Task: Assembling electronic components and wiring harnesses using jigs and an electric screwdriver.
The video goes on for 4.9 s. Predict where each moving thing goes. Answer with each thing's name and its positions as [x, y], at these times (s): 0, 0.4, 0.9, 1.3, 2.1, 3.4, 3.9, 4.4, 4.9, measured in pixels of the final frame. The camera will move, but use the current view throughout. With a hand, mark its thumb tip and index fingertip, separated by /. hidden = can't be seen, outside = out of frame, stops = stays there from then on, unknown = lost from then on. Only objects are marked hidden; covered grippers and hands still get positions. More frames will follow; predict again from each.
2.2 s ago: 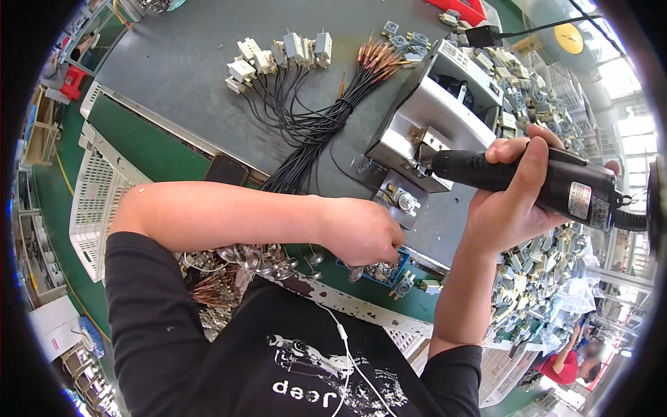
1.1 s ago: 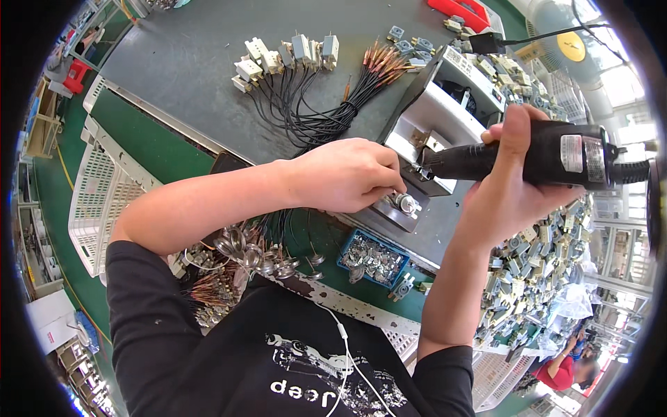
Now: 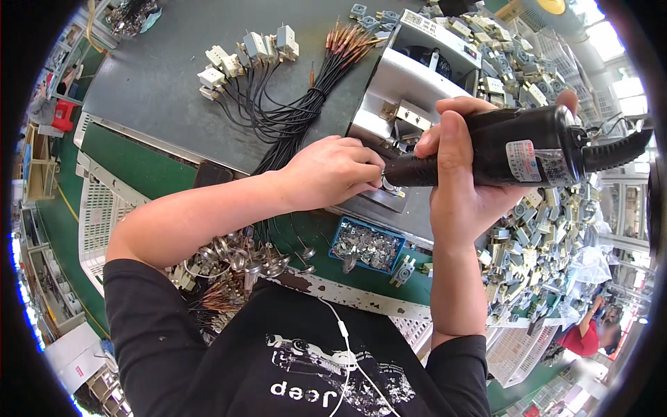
black electric screwdriver: [490, 152] [488, 138] [476, 138] [473, 143] [527, 134] stops
gray thermostat switch body: [392, 187] [392, 187] [392, 187] [392, 187] [386, 187] [270, 32] stops
small metal coil spring: hidden hidden hidden hidden hidden [340, 160] [350, 156] [356, 167] [364, 169]
left hand: [366, 190]/[369, 183] [368, 190]/[370, 184] [373, 189]/[368, 171] [374, 191]/[370, 169] [362, 180]/[381, 165] [333, 168]/[339, 155] [340, 160]/[346, 149] [350, 172]/[353, 158] [351, 165]/[357, 154]
right hand: [445, 114]/[561, 93] [442, 101]/[552, 90] [410, 112]/[527, 56] [402, 119]/[515, 58] [554, 186]/[584, 186] [393, 203]/[394, 173] [395, 194]/[392, 171] [394, 194]/[389, 167] [369, 180]/[373, 174]

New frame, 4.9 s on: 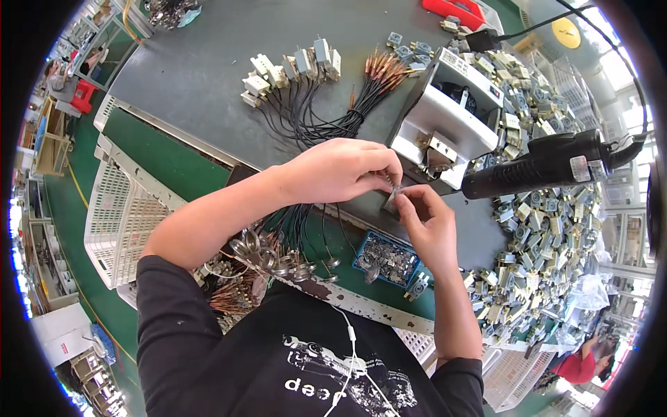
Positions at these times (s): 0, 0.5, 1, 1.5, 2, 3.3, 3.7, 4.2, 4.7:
black capillary lead with metal disc: [332, 263] [332, 263] [332, 263] [406, 244] [422, 260] [443, 218] [409, 226] stops
small metal coil spring: [394, 190] [392, 179] [374, 134] hidden hidden hidden hidden hidden hidden
left hand: [385, 185]/[391, 176] [381, 180]/[385, 169] [372, 147]/[375, 136] [403, 203]/[408, 194] [409, 211]/[413, 199] [401, 227]/[398, 220] [377, 216]/[379, 212] [382, 231]/[371, 216] [385, 236]/[386, 216]
right hand: [397, 200]/[400, 195] [396, 192]/[398, 184] [374, 252]/[379, 242] [401, 249]/[402, 234] [410, 263]/[412, 247] [449, 227]/[445, 205] [415, 227]/[407, 212] [406, 244]/[404, 218] [404, 244]/[406, 214]

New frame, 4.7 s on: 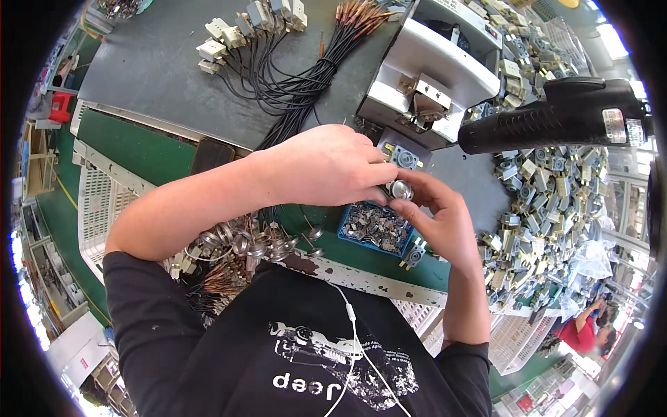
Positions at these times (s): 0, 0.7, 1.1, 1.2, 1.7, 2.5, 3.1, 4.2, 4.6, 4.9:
black electric screwdriver: [550, 121] [550, 121] [550, 121] [550, 121] [565, 144] [533, 84] [521, 52] [521, 164] [514, 159] [521, 154]
black capillary lead with metal disc: [399, 191] [406, 193] [403, 160] stops
left hand: [371, 199]/[371, 177] [379, 197]/[404, 183] [390, 169]/[407, 154] [390, 170]/[405, 155] [388, 171]/[402, 152] [390, 172]/[405, 158] [388, 172]/[407, 155] [390, 170]/[402, 153] stops
right hand: [395, 207]/[395, 172] [443, 197]/[443, 169] [602, 193]/[640, 189] [578, 137]/[618, 124] [631, 131]/[615, 75] [499, 36]/[580, 12] [466, 23]/outside [498, 120]/[591, 110] [481, 116]/[582, 98] [497, 119]/[590, 96]

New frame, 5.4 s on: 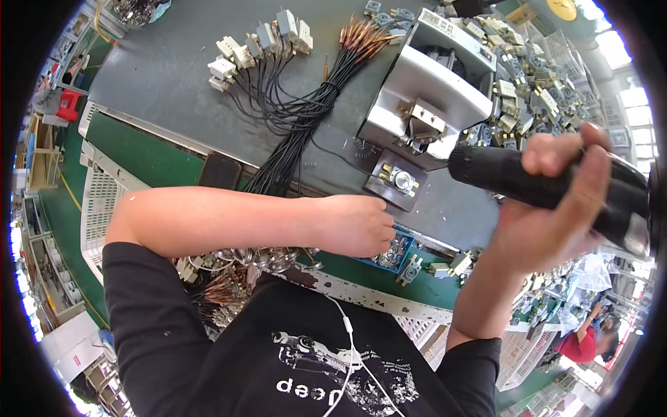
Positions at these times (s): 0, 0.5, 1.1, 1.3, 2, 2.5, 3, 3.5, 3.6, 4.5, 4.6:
black electric screwdriver: [552, 186] [530, 138] [523, 100] [524, 129] [511, 152] [490, 117] [486, 138] [545, 164] [547, 161] [545, 128] [545, 128]
gray thermostat switch body: [399, 180] [399, 180] [399, 180] [399, 180] [399, 180] [399, 180] [399, 180] [401, 200] [400, 197] [268, 35] [268, 35]
black capillary lead with metal disc: [402, 180] [402, 180] [402, 180] [402, 180] [402, 180] [402, 180] [402, 180] [397, 199] [396, 196] hidden hidden
left hand: [367, 245]/[367, 241] [372, 243]/[384, 237] [393, 197]/[395, 191] [382, 183]/[380, 172] [377, 188]/[381, 182] [381, 186]/[383, 180] [386, 191]/[384, 169] [381, 206]/[401, 193] [380, 204]/[400, 194] [314, 175]/[313, 162] [314, 172]/[314, 160]
right hand: [596, 164]/[597, 125] [523, 93]/[613, 110] [483, 62]/[579, 47] [494, 88]/[588, 74] [463, 112]/[568, 92] [428, 101]/[529, 48] [427, 115]/[530, 62] [535, 128]/[591, 109] [538, 124]/[589, 108] [484, 206]/[491, 187] [477, 207]/[486, 189]

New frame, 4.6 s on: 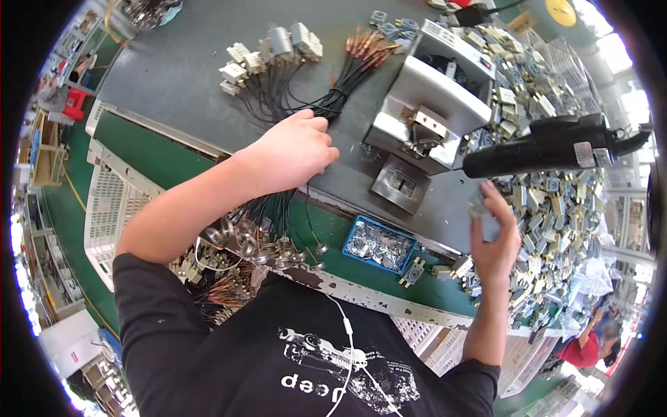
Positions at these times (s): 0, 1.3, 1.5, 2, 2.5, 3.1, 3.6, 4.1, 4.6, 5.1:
gray thermostat switch body: [478, 206] [406, 185] stops
black capillary lead with metal disc: [320, 248] [320, 248] [320, 248] [320, 248] [411, 240] [422, 242] [438, 247] [452, 192] [414, 206] [406, 213]
left hand: [322, 176]/[321, 165] [331, 135]/[336, 122] [333, 134]/[334, 123] [333, 131]/[338, 120] [344, 142]/[351, 132] [398, 189]/[402, 181] [397, 197]/[405, 184] [388, 206]/[394, 197] [374, 199]/[380, 191] [385, 219]/[376, 198]
right hand: [478, 212]/[487, 193] [411, 197]/[415, 183] [410, 198]/[415, 185] [343, 224]/[341, 185] [403, 232]/[401, 200] [408, 242]/[408, 218] [425, 248]/[432, 224] [450, 200]/[452, 180] [415, 213]/[405, 195] [404, 226]/[400, 201]

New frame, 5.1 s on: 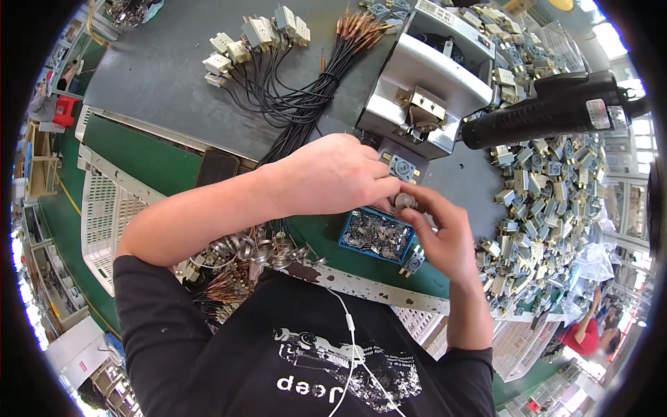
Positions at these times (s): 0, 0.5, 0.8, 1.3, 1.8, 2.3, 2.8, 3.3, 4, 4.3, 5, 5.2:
black electric screwdriver: [543, 113] [543, 113] [543, 113] [557, 163] [544, 136] [509, 68] [532, 161] [512, 156] [502, 156] [535, 191] [542, 140] [534, 128]
black capillary lead with metal disc: [404, 201] [382, 223] [404, 168] stops
left hand: [382, 209]/[372, 187] [367, 228]/[393, 213] [395, 179]/[408, 157] [391, 180]/[396, 160] [391, 180]/[393, 162] [390, 181]/[402, 162] [393, 180]/[396, 160] [391, 179]/[398, 160] [389, 181]/[398, 161] [388, 202]/[400, 195] [370, 236]/[371, 232] [375, 239]/[382, 233]
right hand: [403, 215]/[397, 189] [416, 200]/[425, 164] [556, 198]/[598, 173] [594, 135]/[614, 95] [558, 94]/[604, 81] [476, 28]/outside [521, 121]/[602, 110] [484, 119]/[575, 101] [466, 116]/[558, 84] [569, 158]/[549, 132] [555, 103]/[621, 115] [533, 83]/[614, 98]

